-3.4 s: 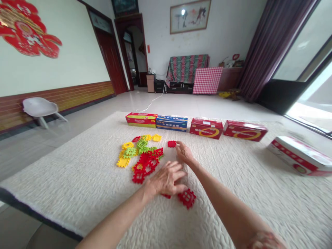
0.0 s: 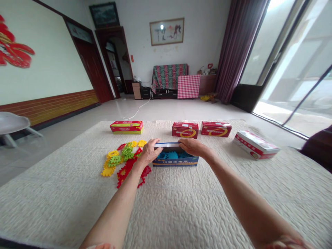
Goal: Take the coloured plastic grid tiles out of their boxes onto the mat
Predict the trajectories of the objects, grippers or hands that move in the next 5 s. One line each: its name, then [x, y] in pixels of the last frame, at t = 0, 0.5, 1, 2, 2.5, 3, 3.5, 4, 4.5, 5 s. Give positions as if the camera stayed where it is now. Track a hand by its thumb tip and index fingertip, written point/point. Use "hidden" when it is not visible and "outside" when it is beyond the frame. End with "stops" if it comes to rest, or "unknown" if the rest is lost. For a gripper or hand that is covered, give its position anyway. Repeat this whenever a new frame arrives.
blue cardboard box: [175, 155] [174, 152] [175, 151] [165, 141] [157, 144] [155, 138] [152, 135] [152, 133] [154, 134] [156, 135]
bunch of blue grid tiles: [171, 156] [171, 156] [171, 156] [166, 146] [157, 149] [154, 150] [151, 164] stops
solid blue tile: hidden hidden hidden hidden hidden hidden hidden [161, 143] [161, 143] [166, 148]
left hand: [160, 148]/[161, 140] [155, 141]/[155, 132] [152, 145]/[156, 142] [144, 143]/[146, 135] [136, 143]/[135, 135] [133, 141]/[133, 132] [132, 139]/[130, 131] [132, 135]/[132, 128] [133, 136]/[134, 127] [134, 136]/[136, 126]
right hand: [180, 144]/[179, 145] [187, 150]/[184, 146] [201, 145]/[196, 141] [188, 146]/[184, 136] [178, 153]/[176, 144] [177, 145]/[176, 141] [172, 141]/[171, 137] [172, 139]/[171, 134] [173, 144]/[171, 138] [169, 150]/[164, 149]

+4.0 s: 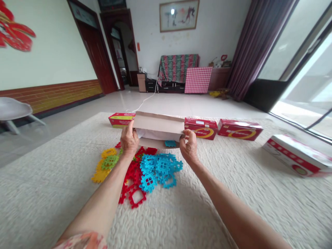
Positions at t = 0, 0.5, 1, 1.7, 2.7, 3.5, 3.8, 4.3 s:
blue cardboard box: [159, 130] [162, 132] [165, 134] [191, 140] [232, 199] [234, 202] [237, 204] [244, 221]
solid blue tile: [171, 144] [171, 144] [177, 151] [167, 216] stops
left hand: [134, 131]/[134, 121] [135, 132]/[137, 121] [136, 132]/[138, 120] [152, 138]/[153, 123] [175, 162]/[175, 154] [180, 173]/[182, 154] [181, 172]/[179, 150] [178, 175]/[184, 164]
right hand: [184, 139]/[184, 132] [187, 146]/[184, 138] [179, 154]/[173, 152] [250, 144]/[249, 136] [272, 194]/[265, 172] [252, 182]/[249, 162] [246, 184]/[264, 160] [272, 194]/[268, 188]

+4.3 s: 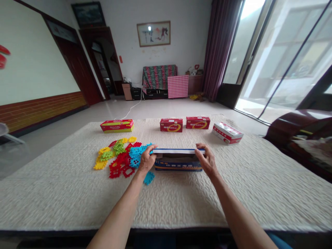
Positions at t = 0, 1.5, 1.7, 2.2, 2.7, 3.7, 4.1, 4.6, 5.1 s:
blue cardboard box: [178, 160] [174, 159] [173, 158] [143, 128] [140, 125] [143, 124] stops
red and lime-green cardboard box: [117, 126] [117, 126] [117, 126] [117, 126] [117, 126] [108, 125] [138, 129] [175, 144] [171, 140]
bunch of blue grid tiles: [136, 156] [136, 156] [136, 156] [136, 156] [136, 156] [136, 156] [136, 156] [136, 156] [127, 154]
left hand: [154, 154]/[158, 147] [160, 156]/[162, 157] [160, 152]/[161, 155] [128, 130]/[130, 130] [121, 132]/[124, 133] [100, 127]/[102, 126] [118, 130]/[118, 125] [160, 175]/[162, 166] [152, 155]/[153, 153]
right hand: [197, 150]/[198, 149] [193, 165]/[190, 159] [195, 161]/[190, 156] [160, 131]/[156, 127] [153, 125]/[150, 123] [118, 123]/[118, 123] [155, 131]/[154, 132] [190, 147]/[190, 147] [185, 145]/[184, 144]

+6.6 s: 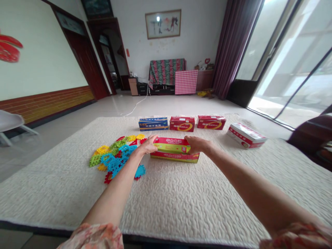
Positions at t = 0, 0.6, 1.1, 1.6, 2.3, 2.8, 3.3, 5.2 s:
red and lime-green cardboard box: [174, 149] [175, 150] [175, 146] [174, 148] [157, 136] [144, 133] [145, 127] [190, 160]
bunch of purple grid tiles: hidden [174, 148] [174, 148] [174, 148] [156, 143] [139, 150] [136, 159] [136, 159]
left hand: [155, 149]/[159, 136] [155, 149]/[157, 134] [156, 132]/[157, 137] [158, 136]/[156, 140] [135, 133]/[137, 135] unknown
right hand: [189, 154]/[185, 143] [190, 143]/[187, 142] [202, 124]/[199, 129] [195, 146]/[194, 140] [176, 141]/[178, 134] [164, 142]/[166, 139] [167, 134]/[167, 128] [227, 154]/[214, 147]

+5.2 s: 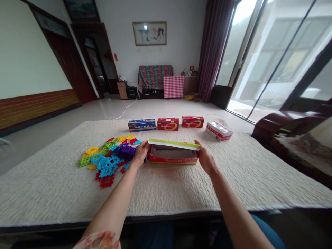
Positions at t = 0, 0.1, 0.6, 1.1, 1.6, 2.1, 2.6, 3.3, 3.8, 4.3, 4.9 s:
left hand: [151, 142]/[152, 141] [152, 142]/[152, 140] [154, 142]/[153, 140] [153, 148]/[151, 143] [153, 147]/[152, 144] [150, 140]/[151, 141] [152, 134]/[152, 138] [152, 130]/[151, 135] [151, 145]/[152, 144] [153, 151]/[155, 144] [153, 151]/[155, 148]
right hand: [201, 144]/[193, 141] [200, 144]/[194, 140] [200, 144]/[195, 141] [199, 152]/[196, 146] [199, 149]/[196, 144] [202, 144]/[197, 141] [199, 141]/[196, 140] [198, 132]/[194, 137] [197, 148]/[194, 145] stops

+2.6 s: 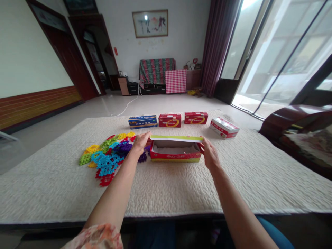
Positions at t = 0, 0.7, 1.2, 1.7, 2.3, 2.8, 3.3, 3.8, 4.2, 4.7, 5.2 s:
left hand: [152, 132]/[152, 135] [152, 128]/[151, 132] [152, 143]/[153, 143] [154, 149]/[156, 142] [153, 150]/[156, 146] [154, 149]/[155, 145] [154, 149]/[153, 142] [153, 147]/[154, 141] [169, 146]/[172, 142] [183, 146]/[186, 143] [184, 150]/[185, 147]
right hand: [203, 138]/[199, 138] [202, 129]/[197, 135] [200, 147]/[198, 143] [199, 146]/[199, 142] [199, 147]/[199, 144] [199, 146]/[200, 145] [202, 147]/[201, 144] [199, 149]/[200, 145] [198, 147]/[198, 144] [195, 149]/[196, 143] [193, 150]/[194, 145]

